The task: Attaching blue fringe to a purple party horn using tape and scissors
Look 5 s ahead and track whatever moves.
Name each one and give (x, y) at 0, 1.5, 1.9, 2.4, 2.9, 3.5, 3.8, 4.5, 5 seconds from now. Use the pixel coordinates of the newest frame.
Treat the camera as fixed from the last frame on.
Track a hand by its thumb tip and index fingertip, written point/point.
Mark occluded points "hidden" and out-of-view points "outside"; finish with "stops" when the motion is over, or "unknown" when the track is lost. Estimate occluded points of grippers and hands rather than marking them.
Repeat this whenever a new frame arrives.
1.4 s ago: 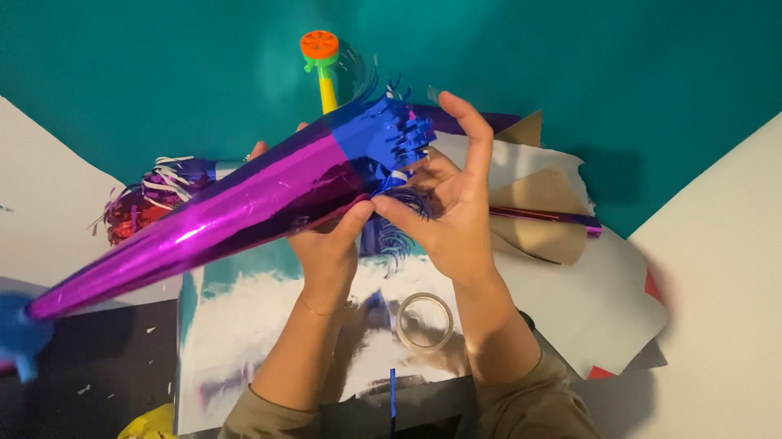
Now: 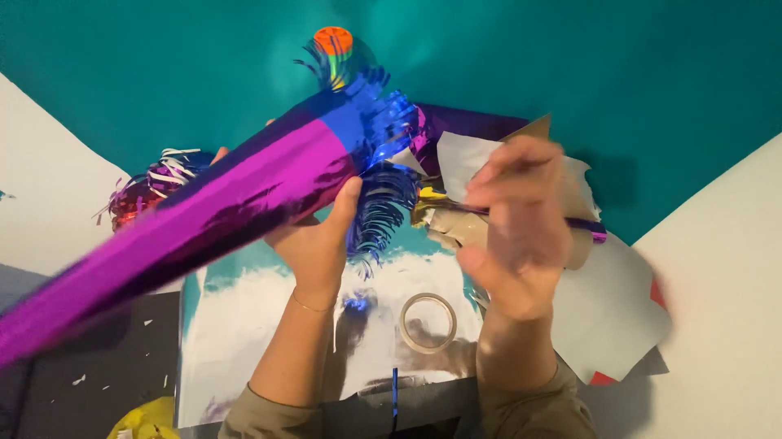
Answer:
purple foil party horn: (208, 219) (220, 189) (233, 194) (222, 192) (229, 216) (268, 249) (291, 253) (244, 195) (267, 213)
blue foil fringe strip: (379, 140) (417, 168) (444, 181) (427, 171) (405, 144) (405, 108) (415, 100) (427, 118) (440, 113)
left hand: (353, 184)/(241, 155) (381, 210)/(335, 180) (405, 223)/(376, 199) (388, 212)/(349, 185) (362, 205)/(315, 174) (381, 199)/(288, 150) (396, 204)/(295, 166) (367, 201)/(340, 174) (374, 209)/(342, 189)
right hand: (463, 255)/(472, 195) (390, 214)/(396, 190) (417, 212)/(449, 133) (407, 210)/(446, 126) (391, 221)/(433, 123) (423, 169)/(441, 154) (439, 152)/(450, 147) (404, 184)/(429, 163) (423, 178)/(442, 167)

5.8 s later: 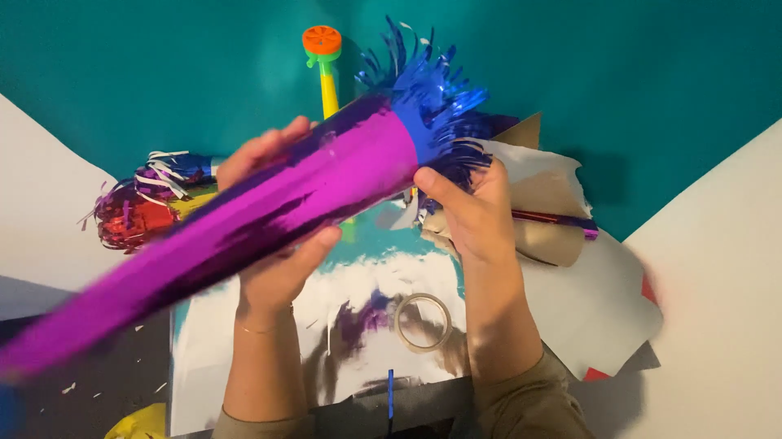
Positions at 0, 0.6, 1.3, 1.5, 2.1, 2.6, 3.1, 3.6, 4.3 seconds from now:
purple foil party horn: (250, 222) (230, 209) (254, 202) (268, 191) (274, 200) (251, 202) (266, 221) (302, 246) (286, 229)
blue foil fringe strip: (434, 110) (427, 108) (426, 112) (428, 111) (464, 118) (442, 114) (440, 98) (445, 88) (448, 99)
left hand: (338, 232)/(268, 137) (321, 198)/(258, 150) (294, 204)/(299, 173) (284, 197)/(310, 182) (357, 209)/(320, 134) (334, 189)/(308, 159) (357, 202)/(306, 151) (373, 260)/(297, 166) (355, 244)/(294, 148)
right hand: (423, 180)/(433, 156) (403, 183)/(426, 164) (402, 185)/(423, 164) (405, 179)/(425, 170) (442, 160)/(464, 162) (426, 169)/(446, 138) (420, 175)/(453, 139) (448, 187)/(468, 179) (443, 184)/(461, 162)

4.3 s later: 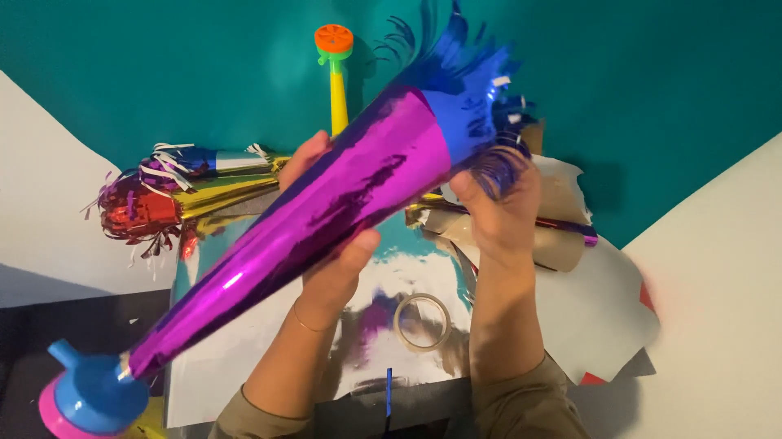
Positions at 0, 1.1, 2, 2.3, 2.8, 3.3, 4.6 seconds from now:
purple foil party horn: (305, 219) (200, 211) (203, 222) (207, 221) (193, 201) (196, 191) (234, 320)
blue foil fringe strip: (470, 100) (428, 140) (431, 132) (434, 138) (421, 131) (398, 145) (329, 278)
roll of clear tape: (422, 322) (422, 322) (422, 322) (422, 322) (422, 322) (422, 322) (382, 318)
left hand: (376, 237)/(319, 141) (389, 220)/(353, 147) (385, 224)/(351, 161) (395, 232)/(379, 206) (369, 225)/(334, 157) (352, 222)/(315, 161) (306, 291)/(285, 295)
right hand: (458, 184)/(477, 163) (391, 207)/(411, 160) (413, 189)/(414, 194) (420, 193)/(416, 204) (390, 236)/(382, 194) (386, 218)/(377, 188) (380, 346)/(381, 342)

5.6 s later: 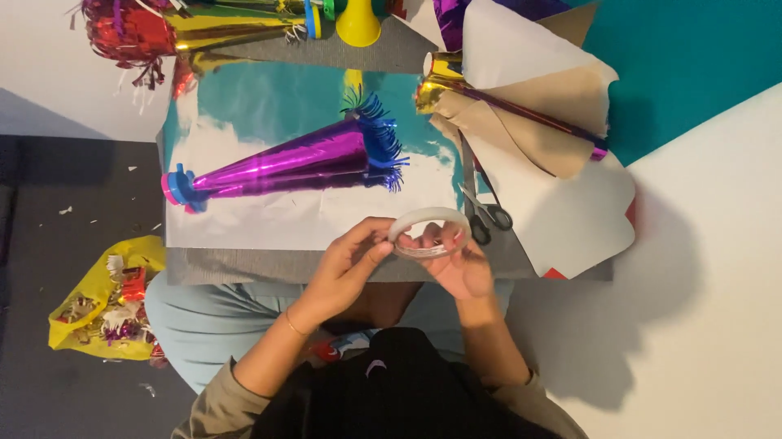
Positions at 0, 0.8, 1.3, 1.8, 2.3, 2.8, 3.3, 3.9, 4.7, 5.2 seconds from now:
roll of clear tape: (429, 233) (396, 245) (394, 229) (381, 220) (377, 225) (376, 227) (377, 228) (384, 228) (394, 248) (400, 241)
black-handled scissors: (480, 211) (480, 211) (480, 211) (480, 211) (480, 211) (480, 211) (480, 211) (480, 211) (474, 211) (452, 246)
left hand: (390, 245)/(405, 229) (382, 258)/(395, 232) (383, 259)/(394, 239) (385, 258)/(392, 243) (379, 257)/(395, 246) (381, 264)/(400, 251) (380, 264)/(400, 249) (397, 263)/(398, 237) (396, 247)/(406, 218) (398, 245)/(418, 219)
right hand: (457, 252)/(451, 250) (404, 225)/(396, 229) (402, 219)/(393, 218) (409, 241)/(415, 228) (405, 247)/(410, 243) (408, 250)/(416, 245) (407, 250)/(419, 241) (420, 228)/(415, 233) (487, 228)/(489, 218) (465, 277)/(459, 239)

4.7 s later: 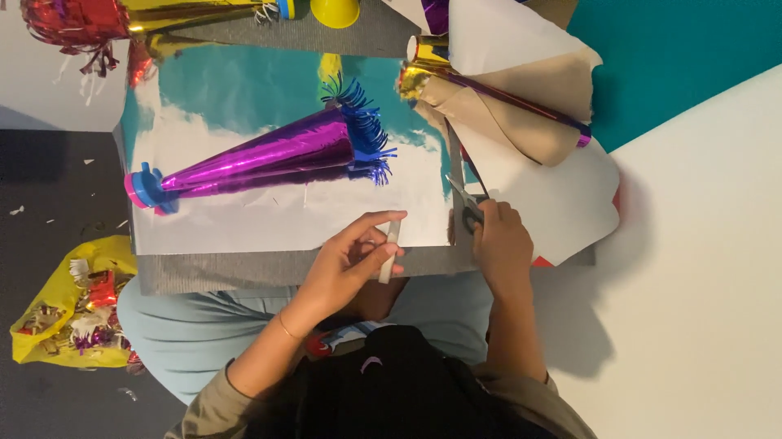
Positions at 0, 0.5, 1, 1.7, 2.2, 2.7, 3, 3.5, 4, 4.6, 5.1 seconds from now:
purple foil party horn: (260, 155) (260, 155) (260, 155) (260, 155) (260, 155) (247, 152) (251, 62) (354, 92) (349, 81) (320, 71) (316, 49)
blue foil fringe strip: (365, 134) (365, 134) (365, 134) (365, 134) (365, 134) (367, 100) (401, 7) (456, 10) (462, 27) (448, 32) (442, 26)
roll of clear tape: (390, 248) (395, 240) (395, 223) (405, 200) (434, 196) stops
black-handled scissors: (469, 207) (453, 247) (470, 230) (522, 173) stops
left hand: (393, 248)/(402, 217) (396, 247)/(415, 218) (401, 242)/(402, 175) (425, 241)/(438, 204) (366, 208)/(367, 181) (282, 145)/(298, 155) (327, 74)/(308, 66) (400, 99)/(376, 37) (408, 107)/(380, 37) (388, 94)/(344, 28) (390, 72)/(371, 48)
right hand: (481, 223)/(483, 213) (463, 275)/(456, 237) (463, 253)/(462, 212) (451, 215)/(443, 184) (355, 176)/(388, 96) (312, 152)/(275, 127) (363, 108)/(349, 100) (449, 64)/outside (447, 73)/outside (429, 85)/(482, 23) (423, 82)/(457, 38)

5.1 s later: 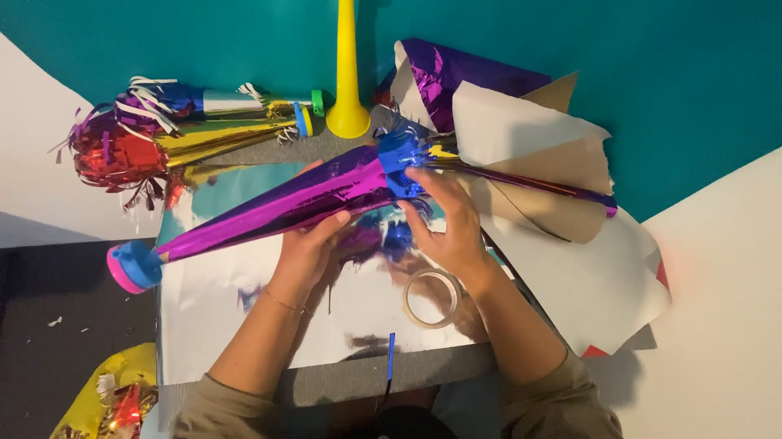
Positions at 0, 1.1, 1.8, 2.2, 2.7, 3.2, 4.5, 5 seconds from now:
purple foil party horn: (283, 205) (271, 206) (263, 199) (256, 198) (253, 192) stops
blue foil fringe strip: (403, 161) (396, 182) (389, 179) (384, 180) (382, 194) (385, 195) (383, 195) (381, 187)
left hand: (359, 205)/(341, 185) (358, 211)/(343, 193) (371, 213)/(332, 185) (371, 209)/(328, 181) (364, 206)/(303, 182) (372, 211)/(300, 188) (376, 213)/(305, 186) (375, 212)/(296, 184)
right hand: (396, 201)/(417, 171) (386, 201)/(383, 194) (377, 214)/(358, 211) (376, 219)/(350, 212) (386, 217)/(383, 202) (376, 220)/(374, 209) (372, 214)/(366, 213) (367, 212)/(361, 216)

